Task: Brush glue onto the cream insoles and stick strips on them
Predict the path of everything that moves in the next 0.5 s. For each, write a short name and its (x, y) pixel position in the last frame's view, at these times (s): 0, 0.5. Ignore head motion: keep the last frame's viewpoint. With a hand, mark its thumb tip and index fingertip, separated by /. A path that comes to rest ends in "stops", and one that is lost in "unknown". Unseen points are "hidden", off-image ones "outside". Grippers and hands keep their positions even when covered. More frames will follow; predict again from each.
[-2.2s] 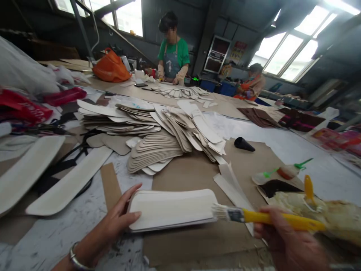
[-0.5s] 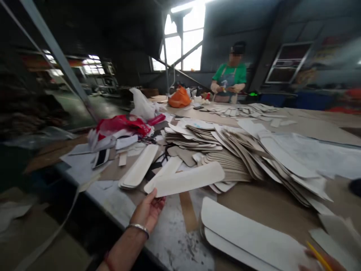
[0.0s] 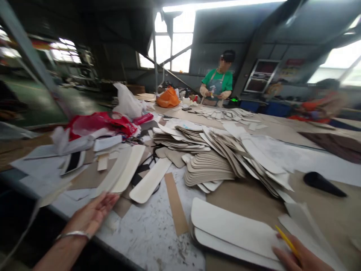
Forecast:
yellow-handled glue brush: (309, 251) (344, 269)
cream insole: (234, 225) (222, 227)
left hand: (109, 197)/(109, 193) (197, 210)/(188, 208)

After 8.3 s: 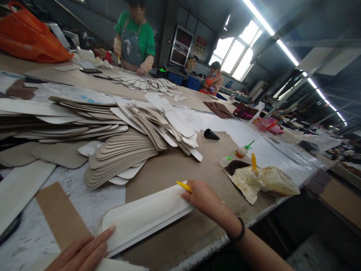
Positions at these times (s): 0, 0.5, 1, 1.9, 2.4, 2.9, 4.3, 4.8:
yellow-handled glue brush: (185, 187) (201, 183) (206, 198) (205, 216) (212, 228) (208, 220) (211, 186) (195, 184)
cream insole: (147, 216) (147, 216) (148, 213) (133, 239) (139, 237) (146, 234) (177, 172) (163, 176)
cream insole: hidden hidden hidden hidden hidden hidden (150, 232) (151, 216)
bundle of translucent strips: hidden hidden outside outside outside (50, 269) (67, 238) (74, 237)
single translucent strip: (148, 216) (150, 211) (152, 210) (137, 232) (139, 230) (147, 227) (177, 172) (163, 176)
right hand: (185, 193)/(187, 192) (199, 184)/(197, 188) (189, 188)/(198, 195) (186, 207)/(187, 211) (202, 197)/(200, 212) (193, 206)/(193, 212) (198, 169)/(207, 177) (187, 181)/(194, 196)

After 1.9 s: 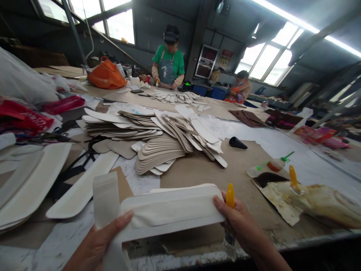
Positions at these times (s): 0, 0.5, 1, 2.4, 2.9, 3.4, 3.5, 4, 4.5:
yellow-handled glue brush: (230, 209) (237, 223) (234, 215) (237, 191) (220, 186) (228, 194) (245, 191) (177, 208) (197, 206)
cream insole: (171, 212) (176, 213) (179, 213) (203, 173) (190, 174) stops
cream insole: hidden hidden hidden (182, 214) (181, 204) (181, 213) (180, 215) (178, 217) (172, 216)
bundle of translucent strips: (107, 218) (116, 216) (124, 214) (132, 199) (133, 201) (129, 206) (127, 208) (130, 220) (133, 213)
single translucent strip: (171, 212) (173, 211) (178, 211) (203, 173) (190, 174) stops
right hand: (213, 196)/(213, 204) (227, 192)/(225, 209) (219, 198)/(219, 207) (223, 173)/(233, 182) (212, 182)/(219, 197) (221, 192)/(228, 204) (232, 187)/(232, 198) (173, 199)/(175, 207) (190, 200)/(195, 205)

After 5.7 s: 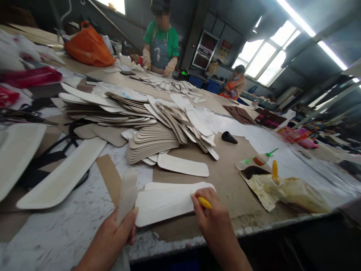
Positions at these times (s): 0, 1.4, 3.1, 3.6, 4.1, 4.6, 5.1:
yellow-handled glue brush: (204, 202) (195, 199) (204, 190) (218, 186) (225, 194) (233, 209) (230, 223)
cream insole: (168, 205) (166, 206) (166, 206) (166, 206) (172, 208) (174, 211) (168, 215)
bundle of translucent strips: (126, 203) (102, 222) hidden hidden (118, 204) (109, 211) (110, 207)
single translucent strip: hidden (183, 213) (168, 204) (168, 205) (172, 206) (174, 208) (168, 213)
left hand: (139, 207)/(131, 232) (129, 221)/(125, 227) unknown
right hand: (198, 196)/(196, 200) (180, 206)/(191, 215) (204, 193)/(205, 193) (218, 188)/(217, 191) (212, 190)/(219, 202) (215, 202)/(220, 217) (220, 200)/(217, 212)

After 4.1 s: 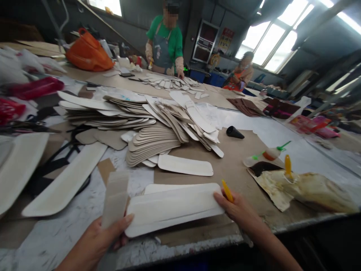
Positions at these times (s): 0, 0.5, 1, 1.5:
yellow-handled glue brush: (228, 194) (238, 212) (235, 228) (238, 212)
cream insole: (174, 210) (175, 214) (169, 218) (171, 206)
bundle of translucent strips: (114, 211) (104, 219) (106, 214) hidden
single translucent strip: (174, 208) (175, 211) (169, 216) (171, 205)
left hand: (137, 213)/(129, 225) (129, 218)/(127, 227) (129, 223)/(121, 236) unknown
right hand: (214, 191)/(222, 204) (217, 205)/(224, 220) (223, 202)/(221, 215) (218, 196)/(222, 207)

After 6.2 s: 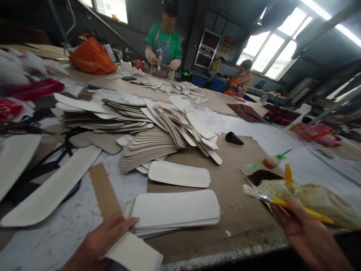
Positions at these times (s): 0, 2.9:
yellow-handled glue brush: (285, 205) (185, 225)
right hand: (288, 199)/(291, 198) (168, 224)/(171, 235)

